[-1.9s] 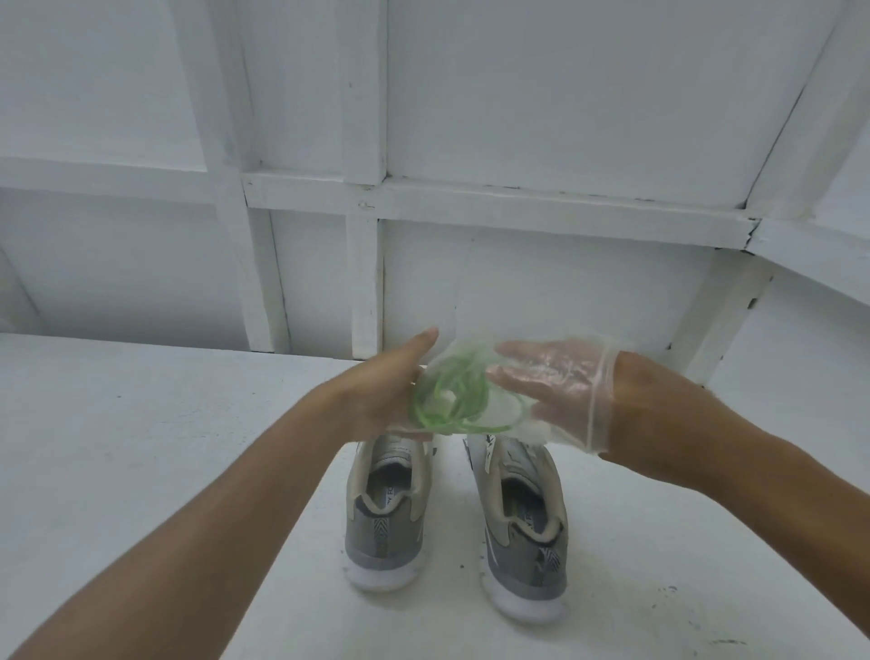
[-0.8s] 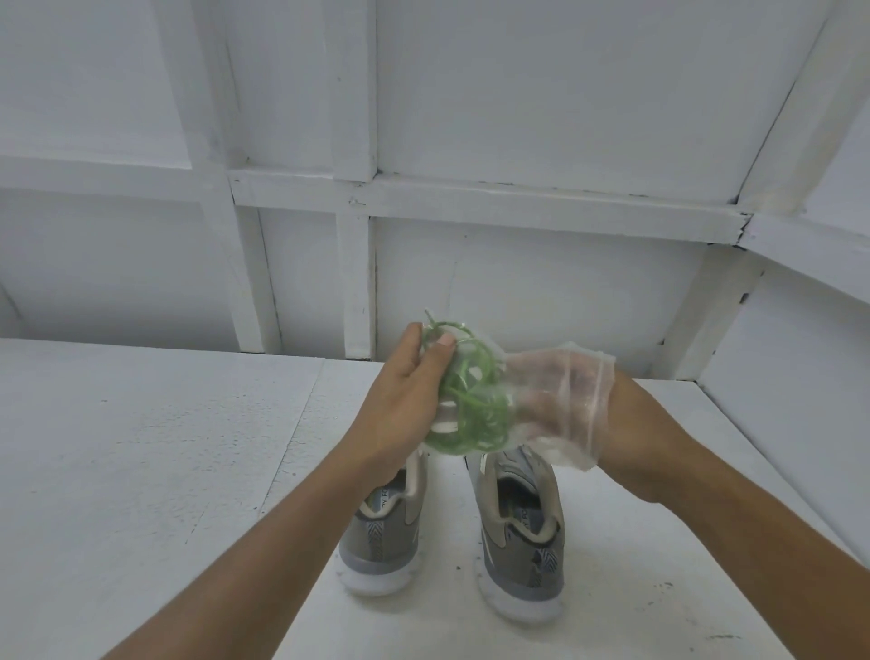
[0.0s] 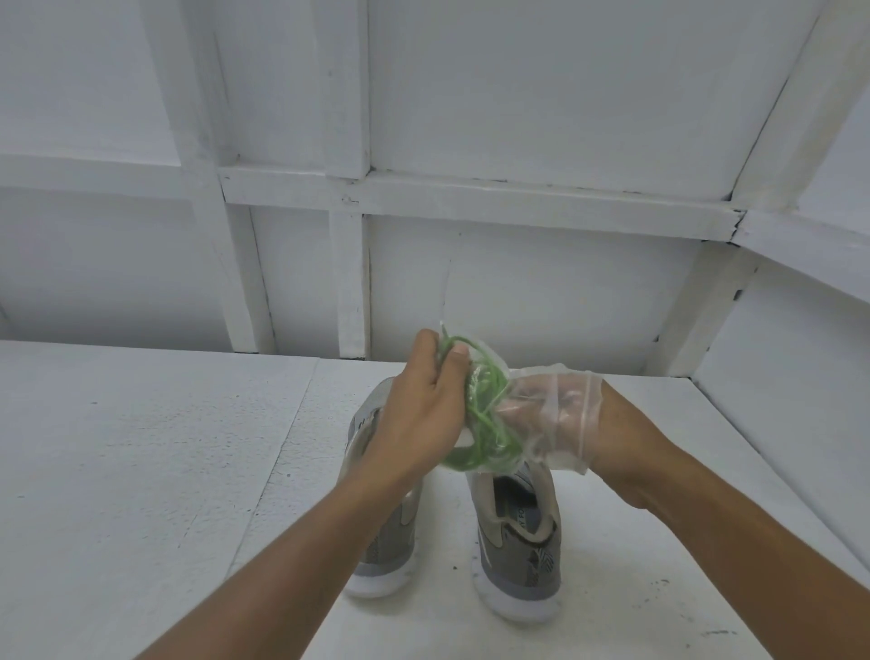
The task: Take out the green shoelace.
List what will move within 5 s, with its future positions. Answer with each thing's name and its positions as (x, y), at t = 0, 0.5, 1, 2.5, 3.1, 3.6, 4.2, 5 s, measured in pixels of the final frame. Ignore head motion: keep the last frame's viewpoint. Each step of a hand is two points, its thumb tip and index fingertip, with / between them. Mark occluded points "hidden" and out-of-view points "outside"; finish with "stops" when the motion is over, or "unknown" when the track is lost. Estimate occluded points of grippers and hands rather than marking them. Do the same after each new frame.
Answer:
clear plastic bag: (522, 411) (524, 421) (536, 407) (478, 377) (488, 368) (501, 380) (505, 389) (486, 365)
green shoelace: (483, 406) (488, 412) (506, 393) (566, 385) (620, 474) (609, 522) stops
left hand: (459, 335)/(457, 365) (464, 349)/(464, 377) (481, 344)/(489, 371) (415, 329)/(438, 340) (427, 322)/(447, 331) (441, 330)/(461, 340) (436, 335)/(464, 346) (409, 331)/(412, 376)
right hand: (506, 404)/(498, 410) (511, 425)/(499, 424) (506, 408)/(514, 394) (565, 388)/(556, 369) (619, 486)/(620, 473) (611, 514)/(615, 531) (624, 464)/(627, 447) (567, 396)/(564, 402)

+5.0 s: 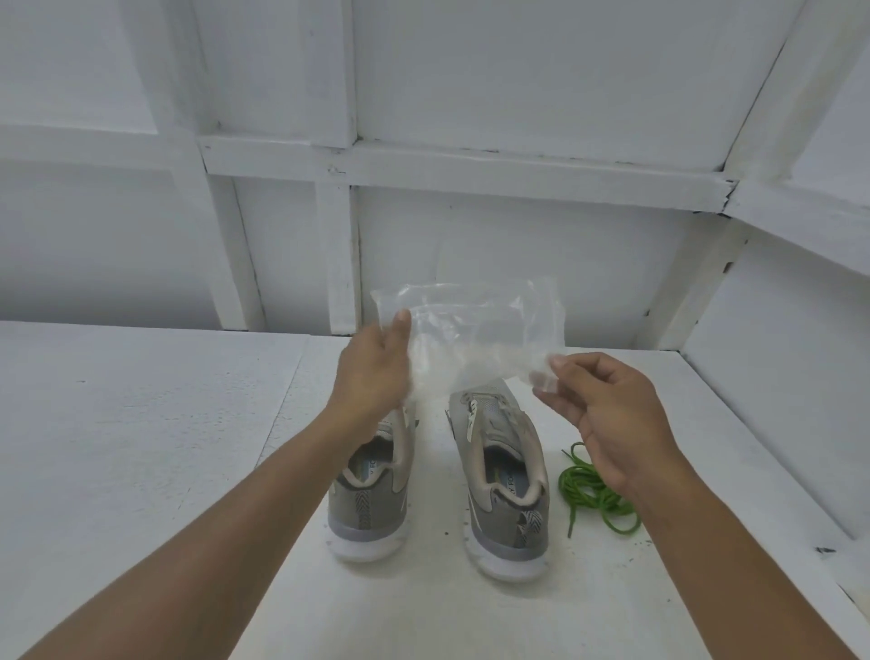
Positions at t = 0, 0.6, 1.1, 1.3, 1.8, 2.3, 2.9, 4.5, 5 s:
clear plastic bag: (476, 335) (485, 351) (510, 355) (516, 353) (527, 304) (495, 302) (519, 319) (603, 379) (604, 387)
left hand: (398, 301)/(402, 347) (390, 301)/(398, 317) (492, 263)/(487, 258) (542, 264)/(521, 271) (521, 224)/(506, 239) (498, 212)/(491, 219) (529, 281)/(541, 267) unknown
right hand: (556, 364)/(553, 370) (573, 331)/(557, 345) (536, 320)/(531, 333) (532, 316)/(524, 329) (559, 308)/(557, 330) (560, 317)/(577, 346) (574, 304)/(589, 326) (662, 377)/(666, 384) (650, 416)/(654, 419)

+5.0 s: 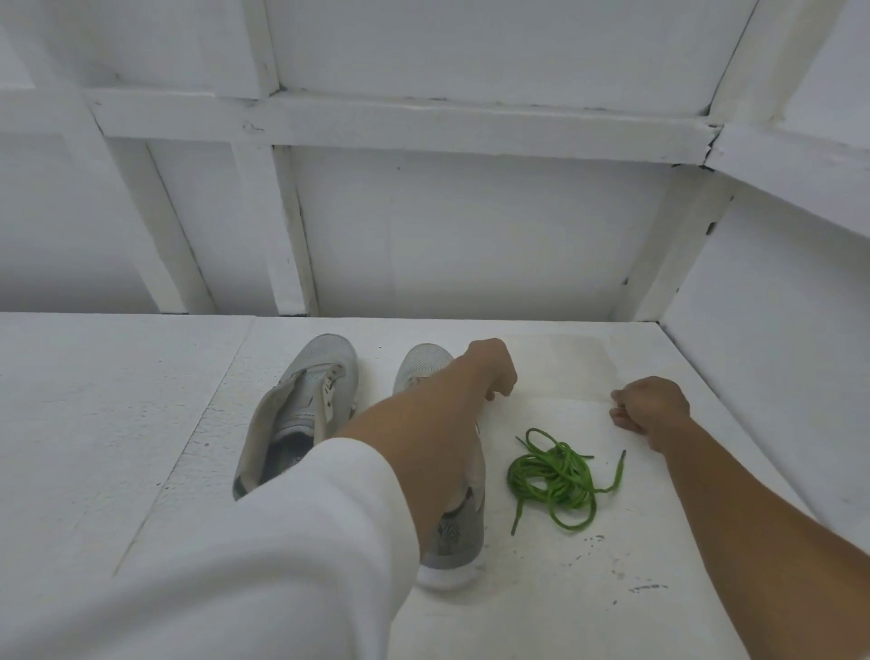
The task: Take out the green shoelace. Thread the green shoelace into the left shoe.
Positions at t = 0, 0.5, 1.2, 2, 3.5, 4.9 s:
green shoelace: (553, 478) (553, 478) (545, 466) (409, 225) (365, 450) (374, 449)
left hand: (504, 384)/(498, 380) (512, 369)/(491, 369) (491, 400)/(503, 364) (384, 217)/(393, 222) (358, 416)/(374, 390) (327, 371)/(333, 365)
right hand: (616, 396)/(620, 400) (511, 442)/(528, 442) (519, 433)/(529, 444) (450, 368)/(445, 377) (378, 277)/(360, 294) (360, 356)/(352, 349)

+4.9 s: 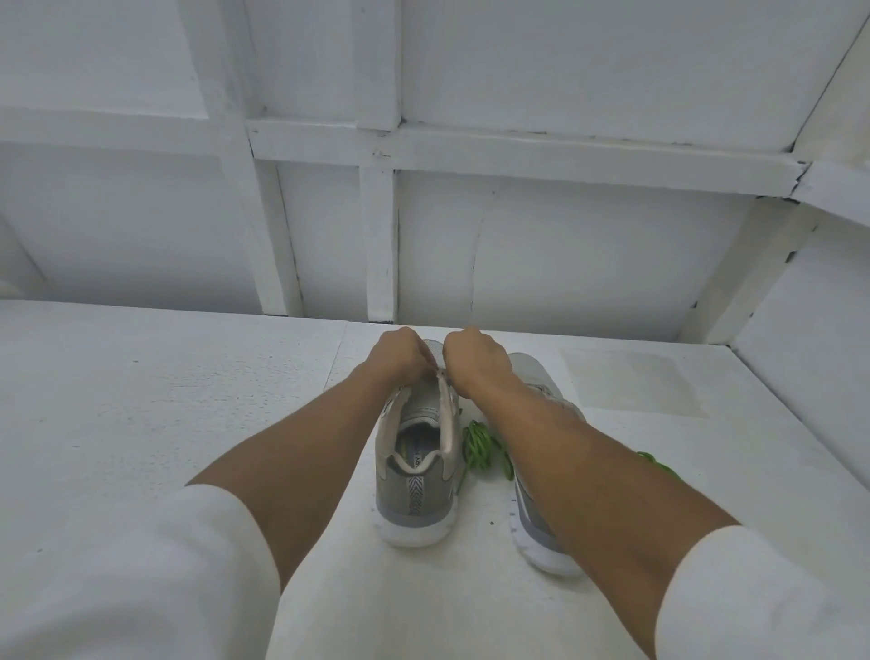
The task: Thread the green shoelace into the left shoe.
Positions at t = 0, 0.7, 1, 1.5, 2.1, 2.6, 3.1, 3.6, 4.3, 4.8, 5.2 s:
green shoelace: (478, 446) (478, 449) (475, 444) (475, 446) (475, 449) (474, 451) (425, 369) (431, 372) (435, 372) (435, 363) (430, 364)
left hand: (432, 373)/(436, 368) (425, 363)/(418, 370) (408, 329)/(403, 336) (420, 369)/(398, 377) (397, 379)/(403, 378) (397, 371)/(400, 376) (358, 330)/(369, 332) (400, 378)/(393, 379) (401, 372)/(394, 369) (315, 285)/(314, 274) (398, 370)/(398, 366)
right hand: (468, 360)/(457, 354) (466, 374)/(455, 378) (446, 351)/(438, 347) (432, 360)/(426, 364) (425, 377)/(422, 373) (414, 378)/(416, 370) (455, 391)/(461, 391) (454, 391)/(460, 393) (456, 390)/(461, 390) (459, 392)/(463, 388) (451, 345)/(461, 340)

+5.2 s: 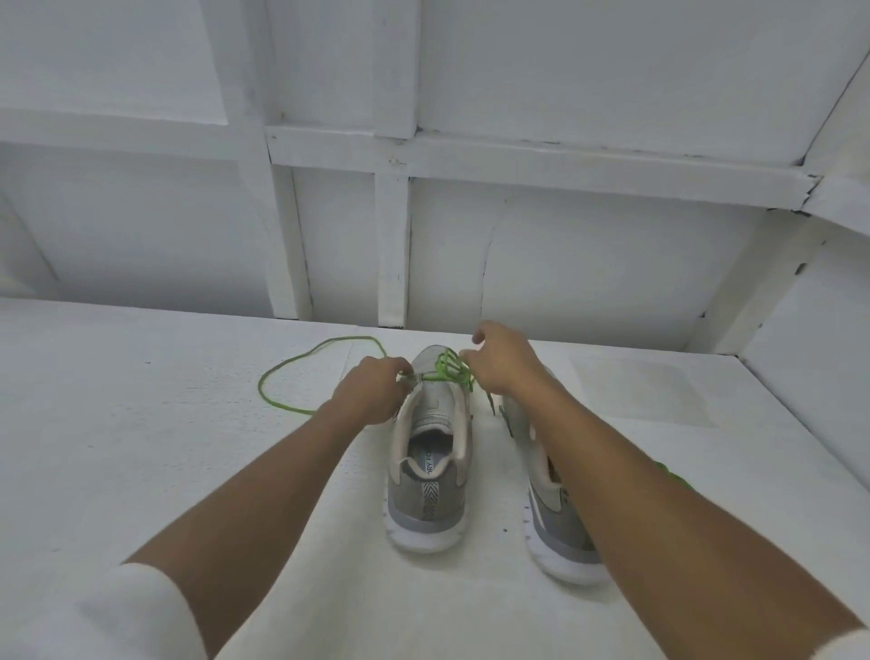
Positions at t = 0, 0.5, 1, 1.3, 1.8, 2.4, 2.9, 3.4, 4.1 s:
green shoelace: (443, 370) (466, 363) (456, 368) (439, 377) (434, 376) (412, 374) (324, 345) stops
left hand: (411, 376)/(410, 371) (406, 376)/(408, 373) (410, 377)/(409, 369) (410, 377)/(409, 372) (402, 371)/(399, 377) (359, 328)/(373, 330) (444, 372)/(451, 373) (442, 382)/(447, 376) (454, 385)/(455, 378)
right hand: (465, 352)/(474, 347) (523, 307)/(505, 309) (482, 360)/(468, 353) (484, 390)/(479, 375) (452, 385)/(464, 393) (467, 388)/(461, 396) (472, 389)/(467, 390) (468, 394)/(459, 392) (472, 384)/(461, 387)

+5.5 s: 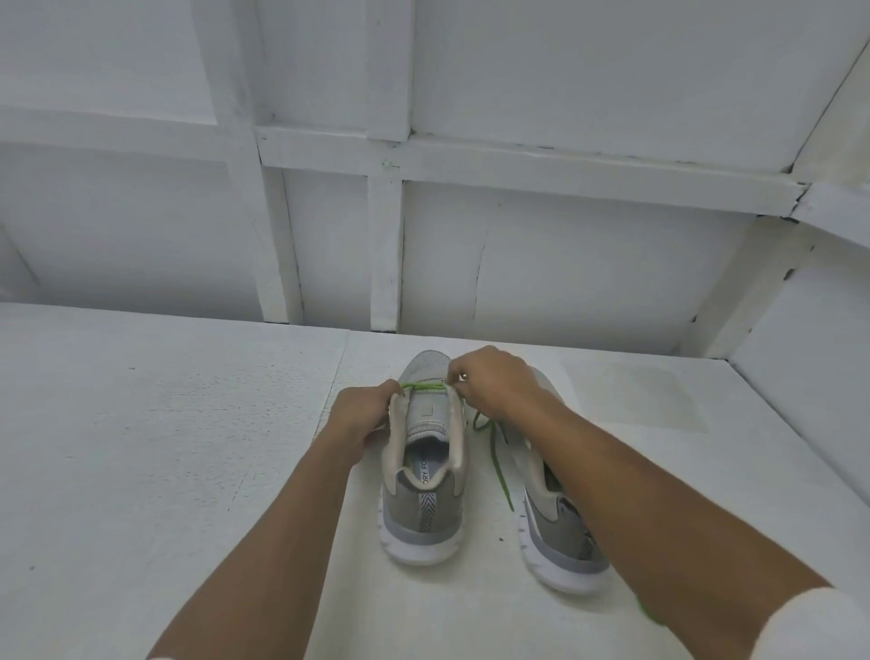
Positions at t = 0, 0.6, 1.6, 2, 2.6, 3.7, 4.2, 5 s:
green shoelace: (435, 386) (481, 357) (480, 429) (480, 387) (475, 390) (474, 410) (484, 451) (417, 389)
left hand: (401, 391)/(395, 403) (403, 387)/(397, 393) (456, 375)/(461, 371) (483, 309)/(488, 297) (535, 339)/(549, 324) (420, 375)/(402, 393) (401, 383)/(398, 394) (393, 390)/(400, 401)
right hand: (460, 382)/(452, 379) (561, 271)/(561, 272) (486, 409)/(484, 413) (485, 343)/(495, 310) (540, 296)/(525, 298) (443, 344)/(434, 349) (434, 386)/(426, 389) (436, 388)/(436, 391)

